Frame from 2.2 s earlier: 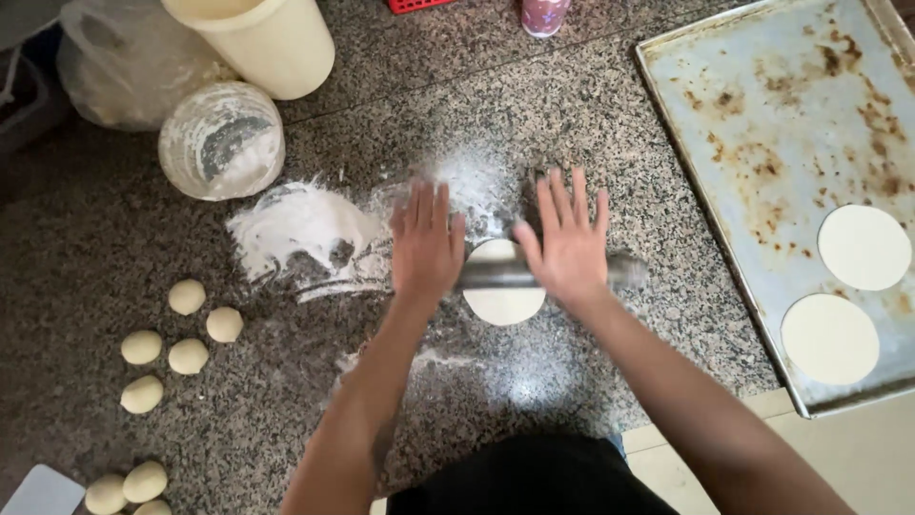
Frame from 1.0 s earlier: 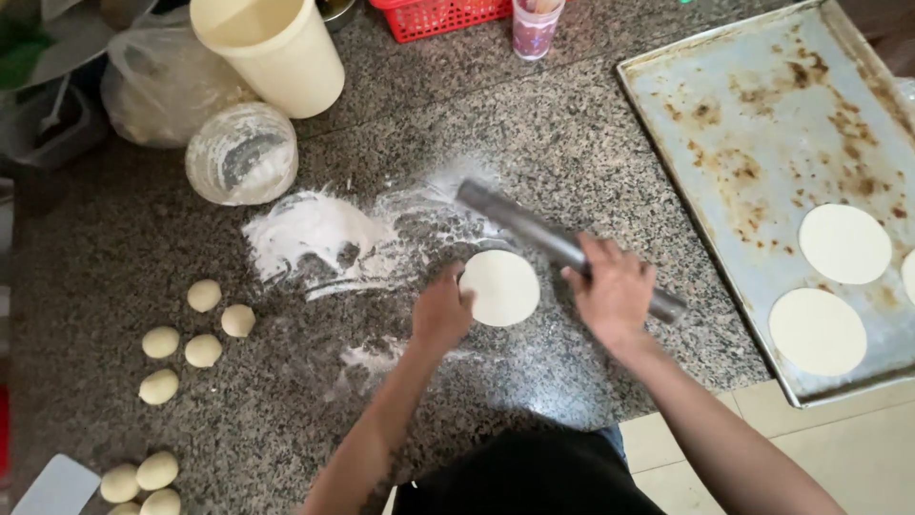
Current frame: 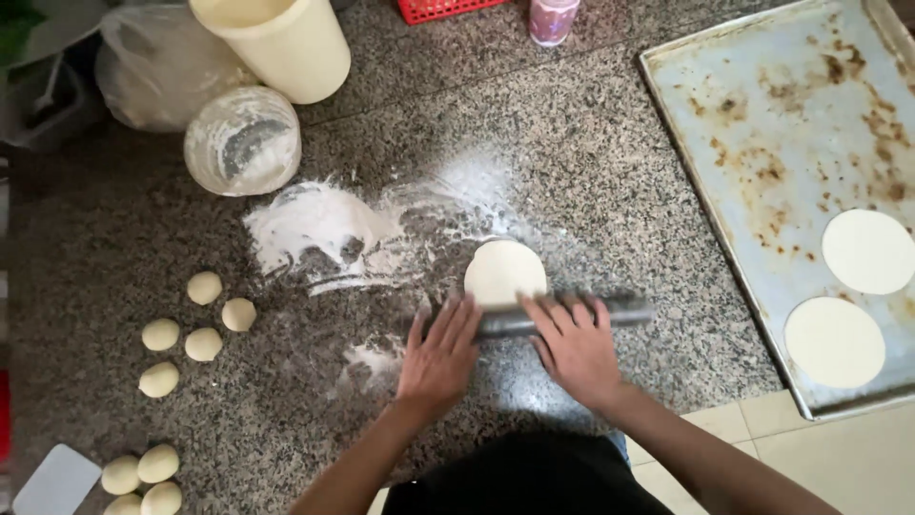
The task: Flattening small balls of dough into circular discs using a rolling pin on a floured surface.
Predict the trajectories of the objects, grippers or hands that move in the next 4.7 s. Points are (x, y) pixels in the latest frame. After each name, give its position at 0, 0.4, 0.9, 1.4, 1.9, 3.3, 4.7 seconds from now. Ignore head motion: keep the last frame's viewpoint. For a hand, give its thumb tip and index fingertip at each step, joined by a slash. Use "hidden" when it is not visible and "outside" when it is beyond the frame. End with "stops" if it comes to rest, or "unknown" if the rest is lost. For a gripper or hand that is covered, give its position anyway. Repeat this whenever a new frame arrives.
dark metal rolling pin: (532, 319) (615, 253) (621, 228) (531, 312) (525, 298) (627, 237) (596, 266)
flat dough disc: (505, 279) (511, 276) (544, 284) (507, 283) (503, 280) (547, 285) (519, 283)
left hand: (475, 341)/(477, 302) (505, 260)/(491, 227) (530, 275)/(526, 273) (474, 311)/(456, 280) (473, 284)/(467, 247) (539, 277)/(532, 282) (492, 279)/(480, 249)
right hand: (524, 336)/(524, 292) (607, 276)/(625, 244) (607, 252)/(629, 220) (521, 317)/(521, 283) (524, 280)/(535, 238) (613, 261)/(633, 227) (591, 291)/(605, 258)

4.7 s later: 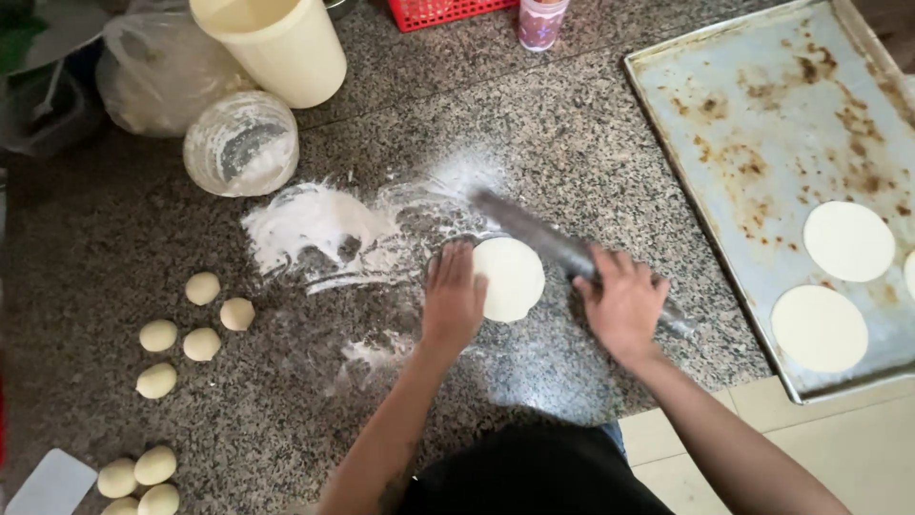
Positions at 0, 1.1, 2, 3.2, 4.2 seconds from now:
dark metal rolling pin: (580, 262) (524, 297) (528, 298) (526, 301) (510, 269)
left hand: (479, 276)/(468, 247) (467, 265)/(450, 230) (477, 313)/(476, 275) (462, 303)/(451, 272) (462, 239)/(437, 205)
right hand: (577, 286)/(589, 253) (512, 278)/(521, 243) (519, 308)/(521, 263) (524, 317)/(517, 284) (496, 232)/(514, 192)

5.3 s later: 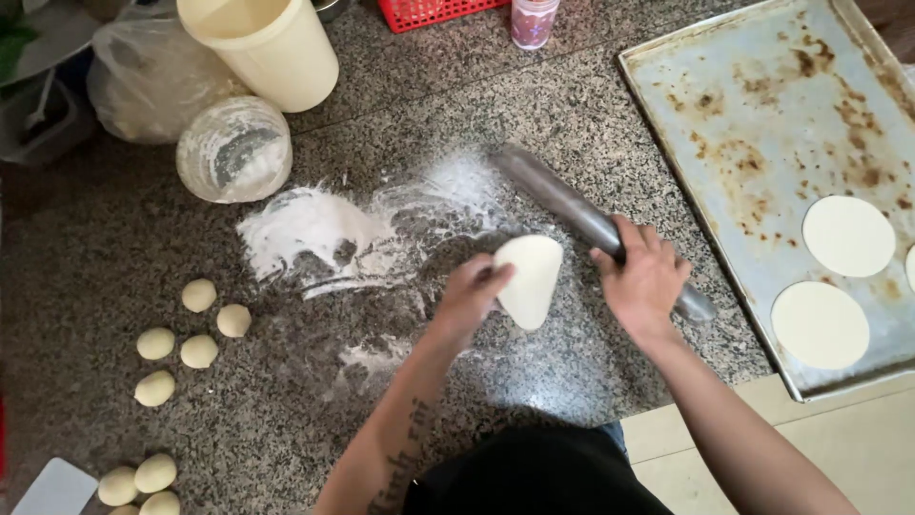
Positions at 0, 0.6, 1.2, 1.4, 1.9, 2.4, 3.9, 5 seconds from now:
dark metal rolling pin: (603, 232) (526, 292) (536, 318) (579, 263) (599, 238) (519, 309) (594, 247) (517, 279)
flat dough disc: (528, 279) (493, 275) (495, 277) (497, 272) (528, 281) (493, 272) (500, 276) (489, 267)
left hand: (512, 269)/(509, 273) (468, 265)/(447, 237) (462, 335)/(466, 300) (473, 274)/(460, 244) (522, 273)/(518, 278) (465, 313)/(447, 281) (488, 259)/(473, 230) (464, 254)/(441, 218)
right hand: (590, 255)/(610, 222) (508, 275)/(515, 239) (539, 333)/(528, 299) (572, 286)/(583, 252) (589, 262)/(608, 230) (517, 321)/(511, 288) (586, 271)/(604, 236) (505, 256)/(511, 220)

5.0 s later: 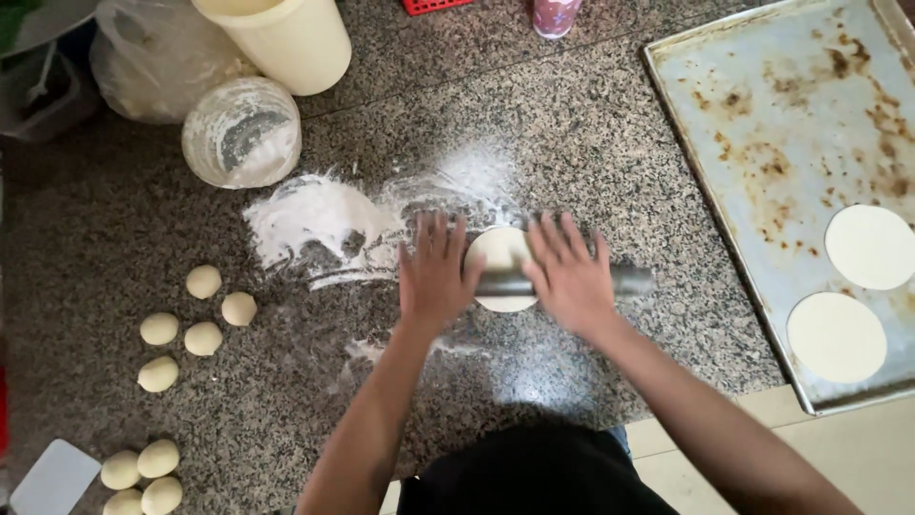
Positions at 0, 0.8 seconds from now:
left hand: (479, 254)/(456, 215) (487, 272)/(471, 233)

